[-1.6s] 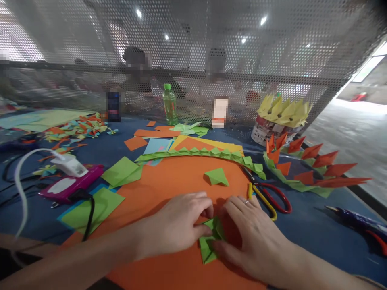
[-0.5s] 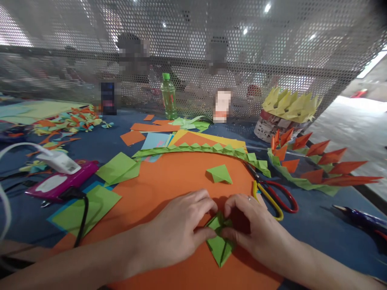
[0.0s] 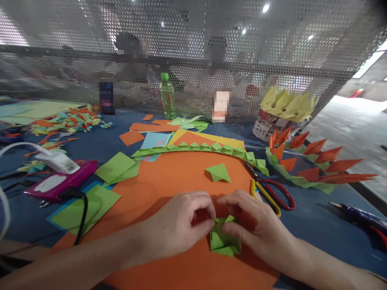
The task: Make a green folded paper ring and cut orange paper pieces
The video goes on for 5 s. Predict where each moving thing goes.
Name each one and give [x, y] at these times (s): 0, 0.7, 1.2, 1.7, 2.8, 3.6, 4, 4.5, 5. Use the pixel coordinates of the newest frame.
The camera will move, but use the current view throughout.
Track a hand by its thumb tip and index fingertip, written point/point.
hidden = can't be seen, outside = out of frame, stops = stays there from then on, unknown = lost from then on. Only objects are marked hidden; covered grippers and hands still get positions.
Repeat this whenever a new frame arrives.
green folded paper triangle: [225, 236] [222, 226] [224, 221] [218, 215] [214, 207] stops
left hand: [209, 223]/[210, 226] [208, 213]/[216, 216] [219, 225]/[219, 217] [201, 215]/[211, 222] [207, 204]/[194, 216] [208, 207]/[200, 214] [208, 210]/[200, 215] [207, 207]/[197, 213] [205, 206]/[197, 214]
right hand: [224, 223]/[219, 208] [224, 238]/[225, 223] [228, 217]/[227, 223] [237, 213]/[222, 220] [223, 206]/[234, 216] stops

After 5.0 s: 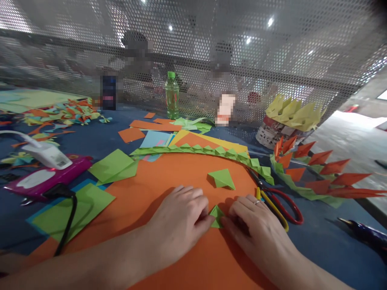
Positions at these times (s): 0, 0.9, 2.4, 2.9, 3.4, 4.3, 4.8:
left hand: [208, 215]/[199, 223] [204, 217]/[206, 228] [207, 219]/[212, 215] [209, 220]/[210, 211] [210, 216]/[212, 219] [210, 213]/[214, 220] [209, 214]/[215, 222]
right hand: [227, 216]/[237, 227] [228, 217]/[234, 219] [228, 220]/[219, 211] [227, 219]/[217, 212] [226, 219]/[226, 220] [230, 216]/[227, 219] [233, 221]/[224, 225]

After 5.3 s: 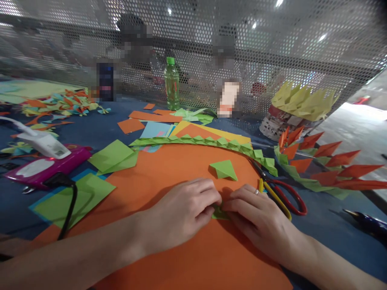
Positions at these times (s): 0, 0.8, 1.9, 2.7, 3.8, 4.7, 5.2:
green folded paper triangle: [224, 169] [224, 169] [224, 169] [224, 169] [224, 169] [239, 174] [275, 221]
left hand: [211, 206]/[215, 212] [209, 213]/[210, 223] [208, 220]/[213, 219] [206, 219]/[212, 220] [204, 188]/[219, 195] [239, 184]/[238, 182] [265, 197]/[279, 171]
right hand: [232, 211]/[224, 214] [235, 211]/[223, 217] [242, 217]/[230, 222] [244, 219]/[237, 229] [265, 194]/[253, 193] [321, 233]/[311, 213] [278, 229]/[295, 246]

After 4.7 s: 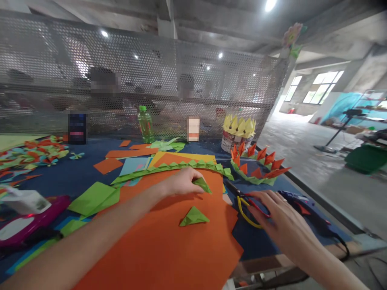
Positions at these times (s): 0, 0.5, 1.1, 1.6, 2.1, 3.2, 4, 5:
green folded paper triangle: [203, 185] [226, 209] [223, 215] [222, 216] [239, 215] stops
long chain of green folded paper: [172, 167] [172, 167] [162, 168] [155, 182] [161, 182] [175, 174] [175, 171] [170, 170]
blue hot glue gun: [302, 205] [302, 205] [302, 205] [302, 205] [302, 205] [287, 238] [280, 236] [277, 236]
left hand: [204, 192]/[205, 191] [220, 196]/[227, 176] [227, 171]/[226, 167] [218, 204]/[221, 208] [233, 205]/[226, 206] [235, 204]/[233, 206] [230, 200]/[233, 205] [222, 199]/[229, 204]
right hand: [252, 208]/[248, 198] [231, 214]/[240, 222] [229, 223]/[234, 227] [224, 220]/[223, 221] [303, 203]/[318, 211] [288, 234]/[289, 230] [285, 229]/[287, 226] [286, 233]/[285, 224]

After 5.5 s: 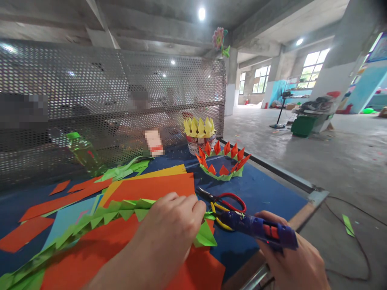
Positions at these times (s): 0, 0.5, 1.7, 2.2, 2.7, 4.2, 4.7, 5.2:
green folded paper triangle: [206, 236] [206, 236] [206, 236] [206, 236] [206, 236] [229, 218] [224, 222] [221, 217]
long chain of green folded paper: [104, 216] [104, 216] [103, 216] [105, 215] [100, 218] [97, 223] [104, 220] [107, 227]
blue hot glue gun: [260, 230] [263, 231] [267, 232] [272, 188] [269, 186] [268, 189] stops
left hand: [186, 218]/[198, 220] [183, 218]/[196, 220] [181, 218]/[195, 221] [187, 209]/[191, 215] [188, 206]/[186, 214] [191, 217]/[192, 221] [188, 221]/[196, 224] [199, 223]/[197, 228]
right hand: [264, 231]/[259, 219] [266, 234]/[262, 220] [269, 236]/[264, 220] [267, 193]/[275, 195] [271, 187]/[283, 185] [234, 225]/[229, 223] [229, 227]/[225, 225] [227, 221]/[220, 220]

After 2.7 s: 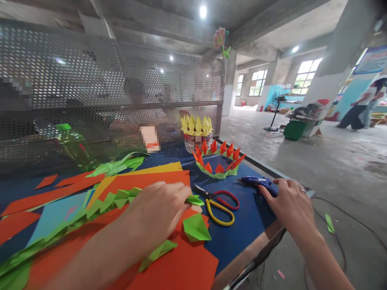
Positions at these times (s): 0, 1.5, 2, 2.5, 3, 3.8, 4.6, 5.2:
green folded paper triangle: [197, 228] [223, 213] [220, 216] [217, 211] [219, 212] [217, 213] [216, 214] [217, 220]
long chain of green folded paper: [94, 211] [91, 216] [98, 213] [101, 220] [103, 221] [102, 224] [101, 226] [101, 231]
left hand: [184, 201]/[182, 209] [187, 211]/[188, 216] [184, 215]/[191, 219] [194, 218]/[193, 222] [196, 217]/[192, 222] [197, 215]/[193, 221] [200, 214]/[201, 222] [203, 221]/[208, 227]
right hand: [263, 185]/[274, 184] [228, 220]/[224, 218] [224, 222]/[219, 219] [222, 216]/[215, 215] [221, 216]/[218, 216] [220, 218]/[216, 219] [221, 219]/[216, 222] [211, 225]/[207, 224]

